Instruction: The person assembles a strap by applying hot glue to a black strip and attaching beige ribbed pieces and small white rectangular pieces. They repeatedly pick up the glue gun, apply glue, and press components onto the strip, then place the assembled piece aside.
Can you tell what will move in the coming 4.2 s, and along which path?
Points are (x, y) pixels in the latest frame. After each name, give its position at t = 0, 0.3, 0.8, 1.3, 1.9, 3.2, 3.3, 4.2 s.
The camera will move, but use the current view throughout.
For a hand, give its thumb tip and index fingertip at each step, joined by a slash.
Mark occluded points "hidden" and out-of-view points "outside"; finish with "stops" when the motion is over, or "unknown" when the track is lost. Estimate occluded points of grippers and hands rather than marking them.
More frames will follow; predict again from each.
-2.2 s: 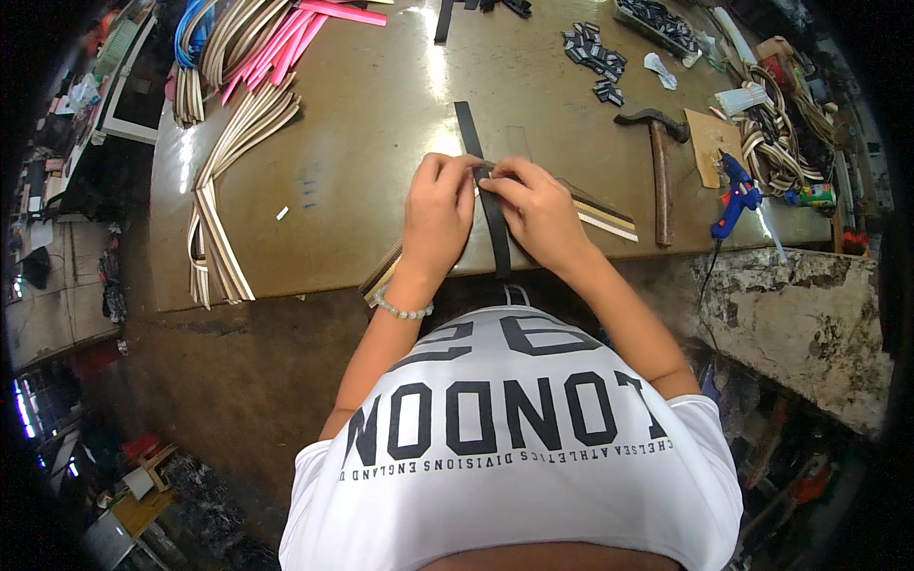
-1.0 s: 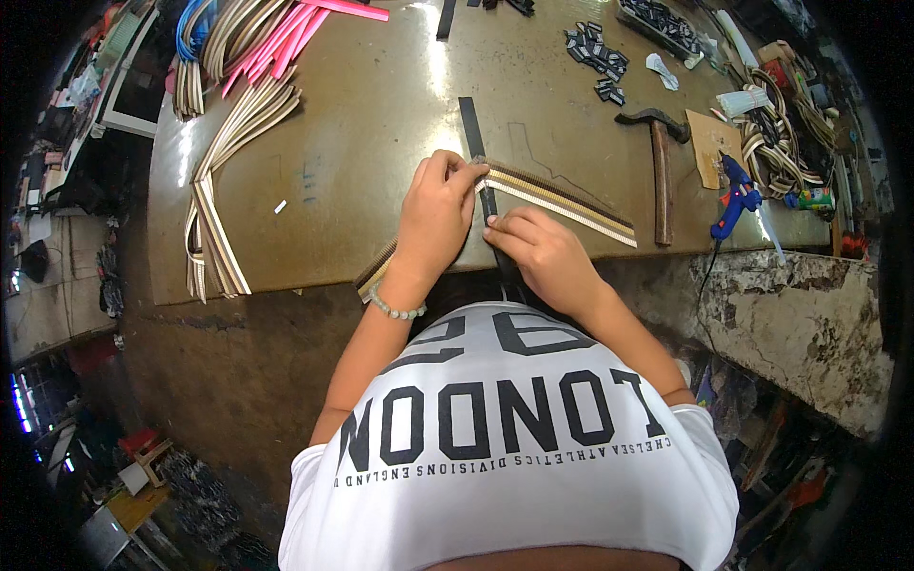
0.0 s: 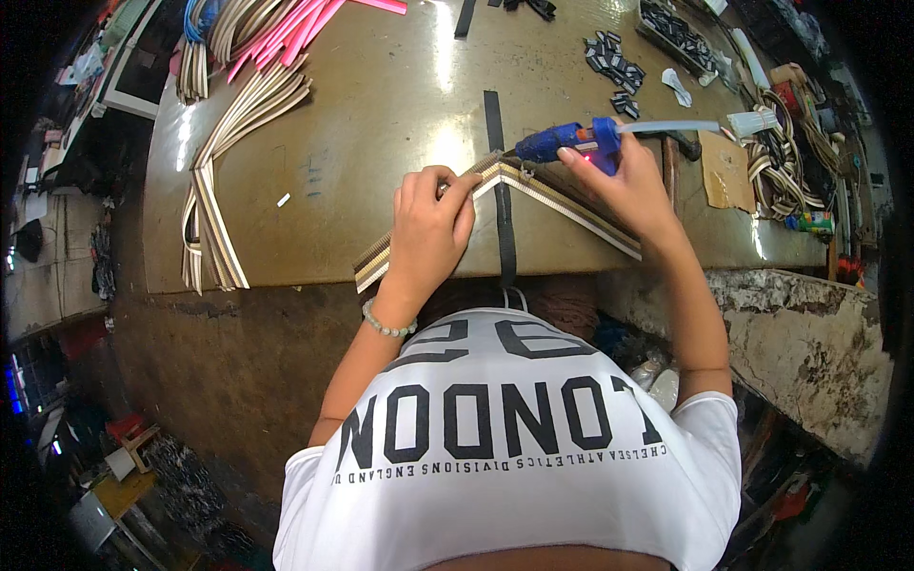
blue hot glue gun: (574, 143) (562, 138) (592, 208) (745, 194) (747, 212) stops
small white label: hidden hidden hidden hidden hidden (517, 175) (500, 186) (504, 204)
left hand: (465, 201)/(475, 180) (465, 201)/(475, 179) (465, 201)/(477, 179) (462, 202)/(473, 178) (457, 187)/(462, 168) (493, 194)/(496, 176) (490, 197)/(491, 183) (499, 215)/(498, 201)
right hand: (562, 156)/(581, 142) (551, 153)/(574, 134) (599, 209)/(609, 200) (726, 194)/(725, 206) (699, 71)/(699, 62) (531, 206)/(527, 178) (522, 211)/(517, 179) (528, 214)/(518, 190)

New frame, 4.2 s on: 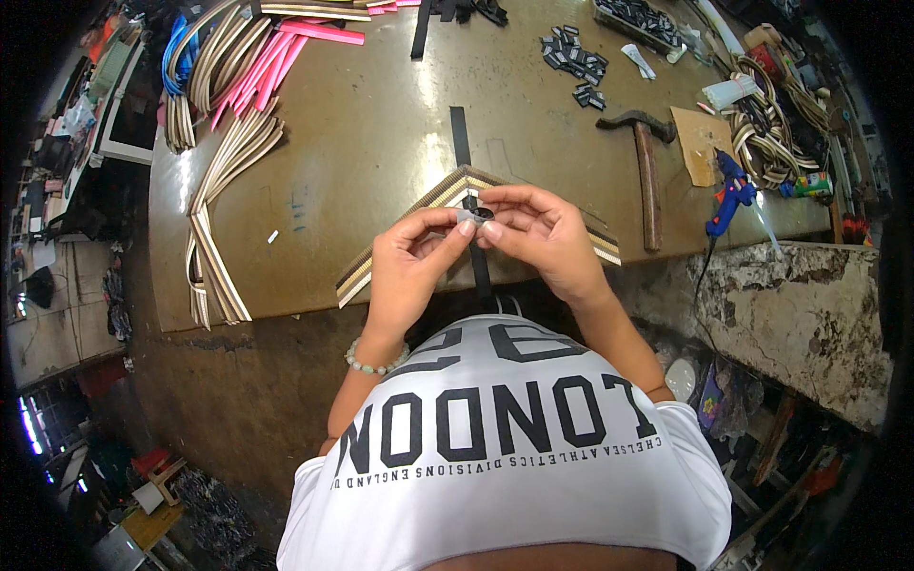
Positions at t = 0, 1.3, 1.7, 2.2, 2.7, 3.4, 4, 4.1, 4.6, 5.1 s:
claw hammer: (647, 170) (647, 170) (647, 170) (647, 170) (647, 170) (647, 170) (495, 216) (511, 178) (634, 149) (665, 169)
V-shaped beige striped strap: (466, 177) (466, 177) (465, 177) (465, 178) (466, 179) (469, 189) (448, 198) (456, 196) stops
black webbing strip: (470, 203) (470, 203) (470, 203) (473, 207) (472, 200) (458, 131) (460, 126) (460, 126) (459, 127) (470, 131)
small white label: (473, 217) (474, 191) (477, 191) (473, 187) (480, 185) (486, 193) (486, 193) (486, 193) (481, 197) (482, 209)
left hand: (466, 228)/(466, 215) (463, 189)/(448, 196) (460, 181)/(440, 180) (460, 217)/(455, 203) (456, 192)/(440, 185) (470, 199)/(465, 172) (413, 199)/(416, 158) (409, 200)/(412, 163) (481, 199)/(448, 184) (429, 225)/(413, 200)
right hand: (492, 224)/(482, 201) (476, 190)/(495, 201) (475, 187)/(494, 200) (476, 188)/(493, 195) (491, 194)/(502, 180) (502, 80)/(506, 67) (521, 223)/(543, 226) (531, 214)/(552, 216) (635, 173)/(641, 189) (663, 186)/(676, 199)

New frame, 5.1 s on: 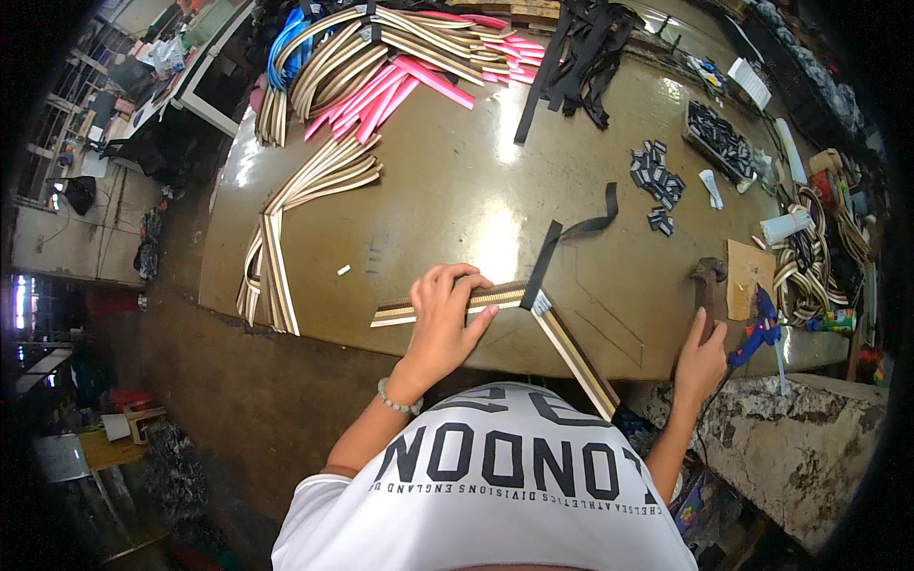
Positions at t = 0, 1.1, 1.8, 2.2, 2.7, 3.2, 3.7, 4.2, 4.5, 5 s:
blue hot glue gun: (763, 324) (763, 324) (763, 324) (763, 324) (766, 320) (605, 276) (576, 256) (733, 240) (772, 297) (752, 323)
claw hammer: (707, 300) (692, 284) (690, 304) stops
black webbing strip: (538, 83) (536, 92) (514, 219) (525, 229) (525, 240) stops
V-shaped beige striped strap: hidden hidden hidden hidden hidden hidden hidden hidden (274, 209) (272, 181)
left hand: (492, 306)/(485, 280) (524, 145)/(502, 148) (491, 345)/(482, 342) (512, 339)/(514, 309) (506, 340)/(514, 295) (506, 344)/(515, 299) unknown
right hand: (701, 313)/(710, 325) (677, 299)/(702, 286) (520, 140)/(525, 134) (588, 229)/(600, 204) (751, 314)/(764, 322) (603, 289)/(627, 257) (577, 268)/(594, 239) (720, 255)/(734, 245) (757, 306)/(755, 337) (633, 229)/(644, 208)

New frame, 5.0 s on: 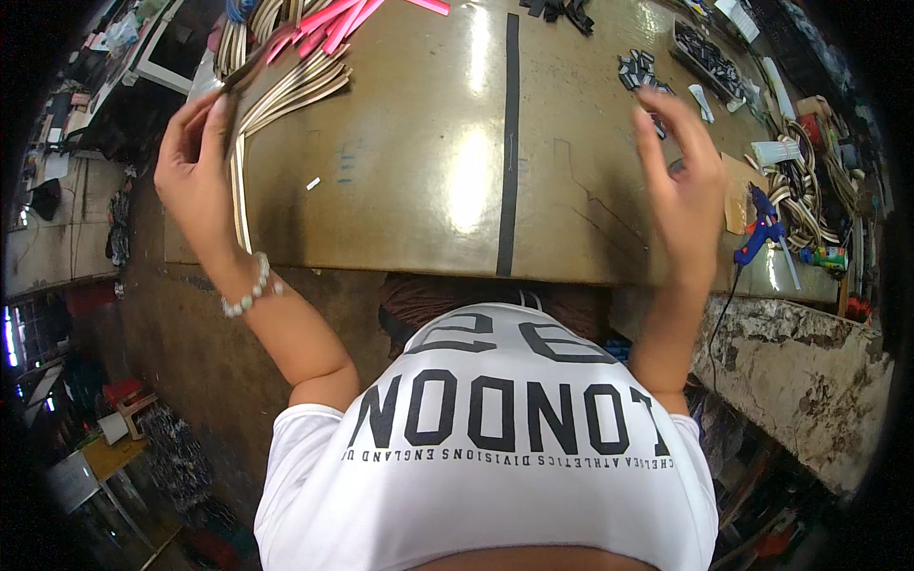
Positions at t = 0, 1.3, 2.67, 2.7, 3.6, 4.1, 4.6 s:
blue hot glue gun: (764, 223) (764, 223) (567, 138) (567, 142) (768, 219) (763, 233) (763, 233)
V-shaped beige striped strap: (231, 89) (508, 158) (511, 158) (511, 158) (509, 159) (510, 159) (516, 184)
left hand: (218, 107)/(219, 96) (496, 159)/(498, 148) (496, 160)/(495, 149) (495, 160)/(496, 149) (495, 164)/(493, 155) (495, 164)/(494, 155) (501, 192)/(497, 180)
right hand: (636, 108)/(644, 91) (522, 172)/(515, 159) (569, 150)/(595, 128) (570, 155)/(596, 132) (732, 211)/(733, 221) (664, 123)/(662, 114) (677, 117)/(679, 108)

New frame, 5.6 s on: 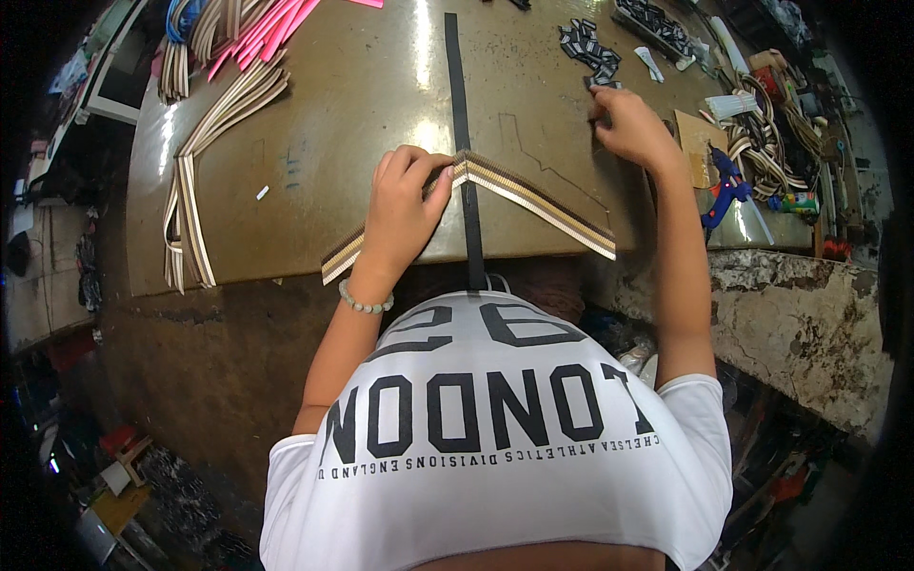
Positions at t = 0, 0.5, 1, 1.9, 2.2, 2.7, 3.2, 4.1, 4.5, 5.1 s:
claw hammer: (642, 144) (642, 144) (642, 144) (642, 144) (642, 144) (642, 144) (645, 148) (578, 141) (651, 149) (651, 149)
black webbing strip: (461, 143) (461, 143) (462, 142) (465, 130) (460, 126) (457, 100) (449, 100) (443, 105) (476, 105) (475, 103)
V-shaped beige striped strap: (464, 166) (465, 174) (465, 175) (464, 175) (463, 180) (467, 177) (458, 183) (452, 183) (429, 129) (478, 176)
small black folded label: (591, 89) (475, 181) (478, 178) (481, 175) (478, 180) (476, 180) (465, 183) (466, 182) hidden hidden
left hand: (449, 174)/(447, 164) (446, 186)/(447, 171) (462, 264)/(468, 206) (467, 189)/(448, 171) (467, 191)/(450, 170) (465, 189)/(463, 159) (449, 192)/(452, 161) (435, 199)/(430, 181) (432, 152)/(448, 164) (450, 170)/(441, 164)
right hand: (604, 119)/(601, 111) (486, 187)/(485, 172) (482, 181)/(483, 168) (475, 176)/(472, 146) (459, 139)/(458, 136) (504, 192)/(486, 169) (638, 160)/(656, 151) (582, 172)/(595, 172) (484, 157)/(467, 161) (475, 159)/(452, 144)

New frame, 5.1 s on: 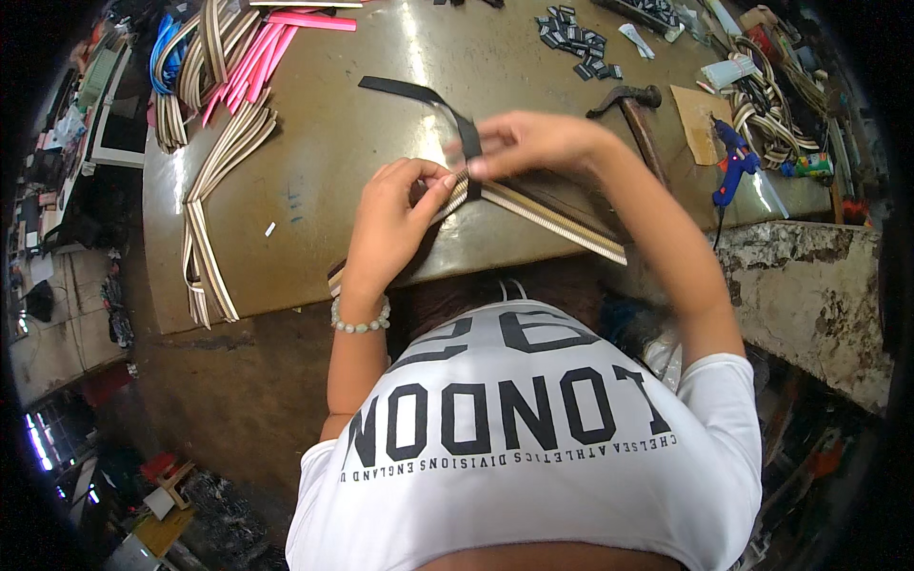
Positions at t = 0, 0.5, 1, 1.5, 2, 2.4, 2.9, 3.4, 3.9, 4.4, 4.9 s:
blue hot glue gun: (737, 157) (737, 157) (737, 157) (738, 158) (537, 142) (523, 142) (588, 159) (730, 157) stops
black webbing strip: (454, 117) (474, 188) (475, 192) (474, 205) stops
black and white printed labels: hidden hidden hidden hidden hidden hidden hidden (635, 39) (639, 42) (461, 176) (432, 195)
left hand: (444, 185)/(436, 180) (450, 174)/(444, 167) (454, 184)/(467, 159) (447, 178)/(445, 160) (450, 199)/(457, 183) (452, 198)/(456, 182) (449, 196)/(450, 184) (450, 198)/(450, 182) (449, 196)/(450, 182) (440, 175)/(473, 159) (400, 169)/(442, 144)
right hand: (464, 172)/(443, 158) (472, 161)/(453, 136) (489, 230)/(476, 215) (741, 160)/(749, 176) (542, 157)/(561, 129) (527, 158)/(547, 130) (613, 173)/(606, 162) (696, 108)/(703, 124) (653, 42)/(655, 44) (492, 172)/(478, 177) (473, 185)/(455, 189)

